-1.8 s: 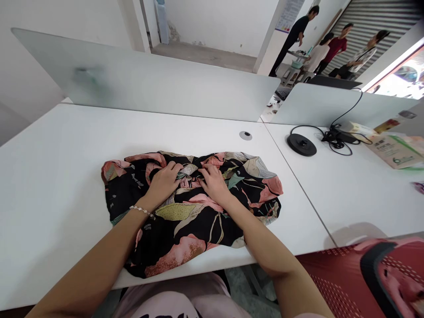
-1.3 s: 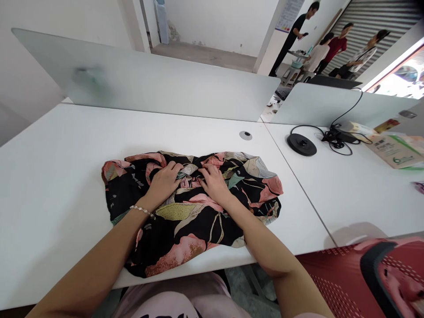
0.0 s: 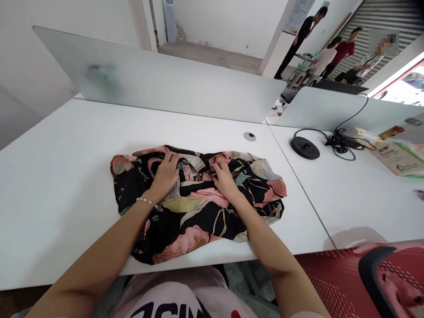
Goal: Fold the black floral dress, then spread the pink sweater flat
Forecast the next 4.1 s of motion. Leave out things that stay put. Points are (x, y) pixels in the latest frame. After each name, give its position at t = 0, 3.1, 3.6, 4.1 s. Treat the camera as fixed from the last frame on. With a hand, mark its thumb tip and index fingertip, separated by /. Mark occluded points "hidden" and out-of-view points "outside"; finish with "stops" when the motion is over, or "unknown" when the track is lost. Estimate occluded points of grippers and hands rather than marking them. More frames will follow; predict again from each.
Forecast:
black floral dress: (195, 203) hidden (167, 165) (199, 204)

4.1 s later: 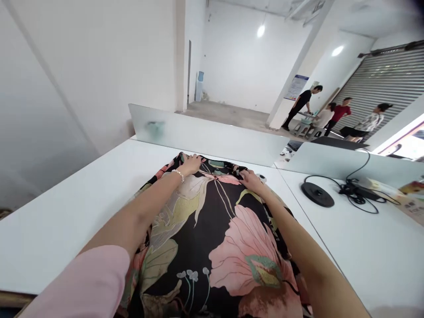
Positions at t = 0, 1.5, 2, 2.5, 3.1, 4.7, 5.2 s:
black floral dress: (212, 238) (211, 239) (209, 244) (214, 232) (211, 237) (209, 227) (210, 224)
left hand: (204, 164)/(202, 161) (232, 155)/(234, 152) (233, 152)/(230, 147) (227, 169)/(231, 162) (237, 183)/(239, 176) unknown
right hand: (239, 182)/(238, 175) (287, 244)/(285, 236) unknown

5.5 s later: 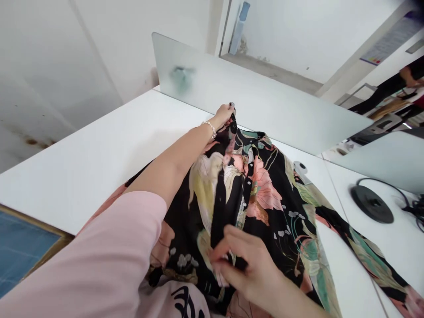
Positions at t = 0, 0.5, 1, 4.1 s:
black floral dress: (238, 214) (238, 218) (236, 219) (231, 223)
left hand: (236, 105)/(234, 113) (249, 140)/(248, 139) (221, 158)/(224, 155) (236, 143)/(238, 135)
right hand: (216, 257)/(215, 265) (215, 302)/(203, 284) (244, 300)/(230, 289) unknown

